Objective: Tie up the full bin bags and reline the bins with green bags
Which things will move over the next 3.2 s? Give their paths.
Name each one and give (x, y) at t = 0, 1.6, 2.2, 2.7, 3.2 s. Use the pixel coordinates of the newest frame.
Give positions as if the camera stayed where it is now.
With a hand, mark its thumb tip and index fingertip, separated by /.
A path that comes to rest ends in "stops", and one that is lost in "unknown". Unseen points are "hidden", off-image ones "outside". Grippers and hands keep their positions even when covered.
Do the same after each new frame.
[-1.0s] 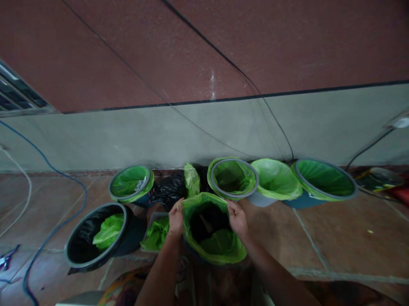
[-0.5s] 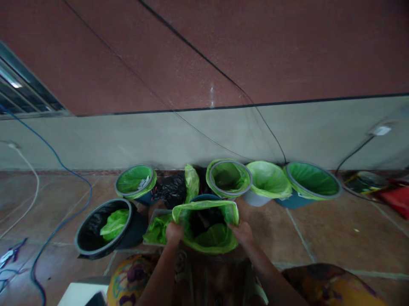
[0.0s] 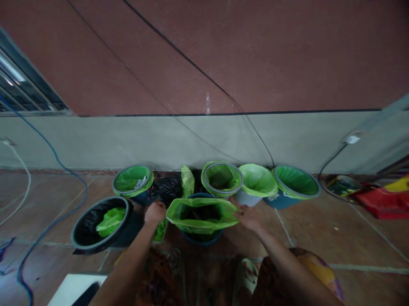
left hand: (164, 207)/(166, 208) (191, 222)/(193, 224) (170, 198)/(168, 196) (170, 209)/(171, 211) (171, 206)/(172, 204)
right hand: (235, 212)/(237, 210) (215, 224)/(213, 226) (225, 190)/(229, 193) (229, 198)/(229, 201) (226, 198)/(227, 201)

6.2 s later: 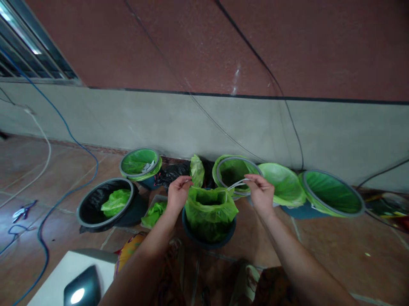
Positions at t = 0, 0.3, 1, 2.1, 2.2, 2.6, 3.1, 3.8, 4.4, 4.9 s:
green bin bag with white drawstring: (210, 213) (214, 216) (210, 218) (211, 214) (213, 213) (211, 216) (215, 222) (210, 220) stops
left hand: (192, 182)/(193, 180) (202, 187)/(204, 180) (205, 184)/(206, 177) (200, 186)/(200, 191) (201, 185)/(202, 190) (207, 185)/(208, 191) (222, 209)/(221, 213) (211, 192)/(212, 198) (214, 203)/(215, 201) (209, 203)/(214, 204)
right hand: (247, 180)/(247, 177) (232, 186)/(229, 184) (205, 192)/(206, 200) (230, 200)/(236, 208) (229, 189)/(230, 201) (216, 193)/(219, 203) (211, 190)/(212, 201) (217, 198)/(218, 205) (219, 187)/(216, 192) (214, 199)/(211, 203)

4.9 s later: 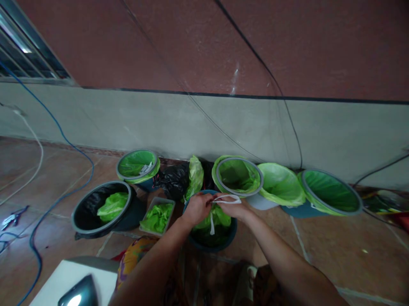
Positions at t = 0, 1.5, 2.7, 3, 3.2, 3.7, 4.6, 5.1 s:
left hand: (211, 205)/(216, 206) (213, 201)/(211, 206) (212, 199)/(212, 206) (221, 216)/(221, 217) (222, 208)/(220, 215) (215, 201)/(214, 204) (208, 202)/(214, 200) (215, 201)/(213, 202)
right hand: (215, 202)/(212, 206) (229, 188)/(225, 189) (215, 202)/(212, 204) (212, 202)/(209, 199) (216, 190)/(214, 184) (215, 202)/(214, 203) (216, 200)/(213, 205) (211, 203)/(214, 207)

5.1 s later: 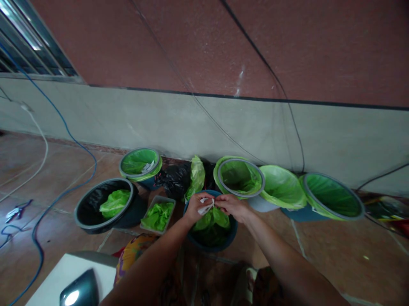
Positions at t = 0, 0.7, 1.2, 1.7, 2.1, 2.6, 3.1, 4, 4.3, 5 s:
green bin bag with white drawstring: (212, 224) (212, 221) (212, 221) (210, 225) (211, 229) (194, 185) (189, 172) (196, 172) (188, 168) (188, 168)
empty green bin bag: (158, 215) (158, 215) (158, 215) (158, 215) (158, 215) (158, 215) (158, 215) (163, 218) (161, 219) (179, 185)
left hand: (216, 201)/(214, 201) (208, 200)/(209, 203) (200, 212)/(204, 201) unknown
right hand: (212, 202)/(215, 206) (223, 200)/(223, 202) (228, 214)/(219, 194) (218, 224)/(211, 202) (213, 210)/(207, 202) (191, 149)/(188, 148) (198, 171)/(202, 158) (190, 175)/(190, 170) (159, 207)/(158, 209) (169, 159)/(169, 156)

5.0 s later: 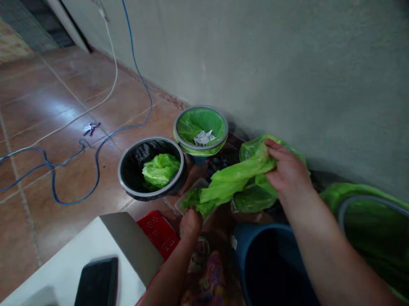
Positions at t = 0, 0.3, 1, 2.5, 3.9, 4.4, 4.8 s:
empty green bin bag: (235, 178) (293, 208) outside outside (259, 244) stops
left hand: (198, 214)/(196, 210) (225, 191)/(220, 177) unknown
right hand: (267, 147)/(267, 140) (360, 191)/(321, 164) unknown

